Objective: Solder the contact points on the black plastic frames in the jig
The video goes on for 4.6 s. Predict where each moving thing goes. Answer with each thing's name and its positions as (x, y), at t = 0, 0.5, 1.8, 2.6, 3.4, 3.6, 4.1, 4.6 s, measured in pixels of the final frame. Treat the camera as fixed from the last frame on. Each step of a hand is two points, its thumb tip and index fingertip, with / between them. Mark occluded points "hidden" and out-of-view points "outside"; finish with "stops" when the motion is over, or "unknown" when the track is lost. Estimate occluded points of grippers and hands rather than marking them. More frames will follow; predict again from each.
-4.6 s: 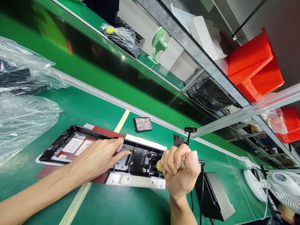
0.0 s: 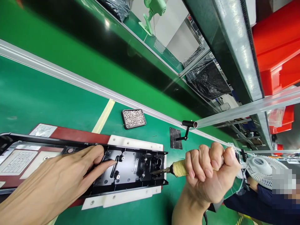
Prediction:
corded soldering iron with yellow grip: (185, 167) (183, 165) (170, 183) (171, 181) (168, 178) (168, 178) (168, 179) (169, 185)
left hand: (106, 163)/(96, 159) (106, 162)/(92, 162) (107, 159)/(91, 163) (106, 159)/(97, 153) (107, 159)/(99, 150) (107, 159)/(98, 151) (107, 159)/(98, 151) (109, 160)/(100, 150)
right hand: (233, 146)/(217, 169) (236, 152)/(218, 174) (213, 156)/(194, 188) (217, 151)/(189, 178) (216, 148)/(187, 174) (213, 146)/(187, 173) (211, 148)/(188, 177) (215, 154)/(188, 186)

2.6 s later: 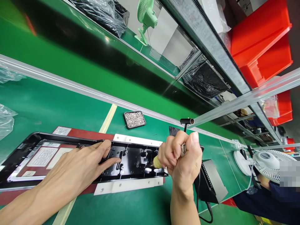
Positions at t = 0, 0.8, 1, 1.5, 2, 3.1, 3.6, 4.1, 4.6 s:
corded soldering iron with yellow grip: (164, 159) (162, 157) (161, 157) (162, 158) (162, 161) (169, 154) (165, 150) (173, 150) (176, 148)
left hand: (112, 156)/(104, 151) (113, 155)/(105, 148) (113, 155)/(105, 149) (112, 156)/(104, 149) (115, 157)/(106, 149) (116, 154)/(101, 160) (117, 153)/(102, 160) (136, 149)/(117, 156) (188, 126)/(181, 129)
right hand: (198, 132)/(178, 157) (198, 130)/(178, 154) (195, 128)/(177, 153) (194, 131)/(178, 156) (196, 134)/(177, 162) (211, 137)/(191, 161) (200, 130)/(182, 151) (189, 125)/(174, 143) (189, 128)/(172, 113)

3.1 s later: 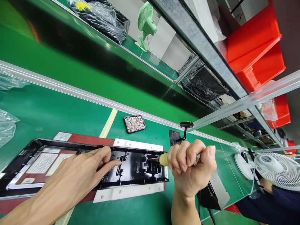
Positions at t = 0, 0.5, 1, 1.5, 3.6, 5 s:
corded soldering iron with yellow grip: (169, 159) (166, 156) (174, 155) (177, 154) (180, 155) (183, 158)
left hand: (116, 159)/(100, 166) (117, 158)/(102, 165) (136, 155)/(117, 161) (188, 132)/(181, 134) (189, 129)/(186, 141) (204, 132)/(195, 148)
right hand: (211, 142)/(192, 166) (200, 135)/(183, 156) (188, 130)/(174, 148) (188, 133)/(172, 118) (177, 133)/(166, 118) (169, 134)/(154, 135)

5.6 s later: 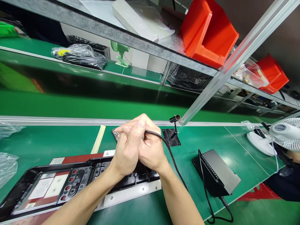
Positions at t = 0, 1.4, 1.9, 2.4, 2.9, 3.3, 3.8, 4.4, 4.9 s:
left hand: (145, 118)/(154, 138) (144, 120)/(149, 137) (145, 121)/(150, 140) (145, 121)/(149, 139) (144, 121)/(154, 134) (143, 122)/(148, 133) (144, 121)/(151, 136) (145, 120)/(155, 136) (145, 120)/(160, 133)

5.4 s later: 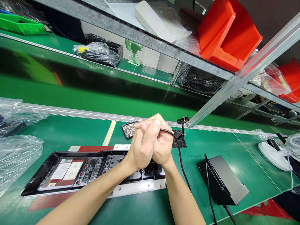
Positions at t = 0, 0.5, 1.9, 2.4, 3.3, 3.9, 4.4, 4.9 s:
left hand: (160, 120)/(172, 133) (158, 119)/(164, 137) (157, 121)/(157, 139) (160, 120)/(163, 138) (157, 120)/(157, 139) (156, 121)/(158, 138) stops

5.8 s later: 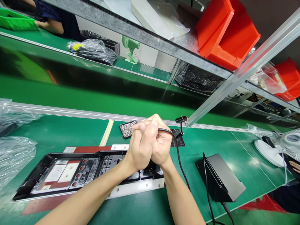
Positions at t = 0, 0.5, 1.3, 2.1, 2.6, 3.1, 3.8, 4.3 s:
left hand: (155, 121)/(156, 140) (155, 120)/(160, 139) (155, 121)/(162, 139) (155, 122)/(162, 140) (155, 121)/(161, 139) (157, 121)/(170, 134) (156, 122)/(171, 133) (157, 122)/(165, 137)

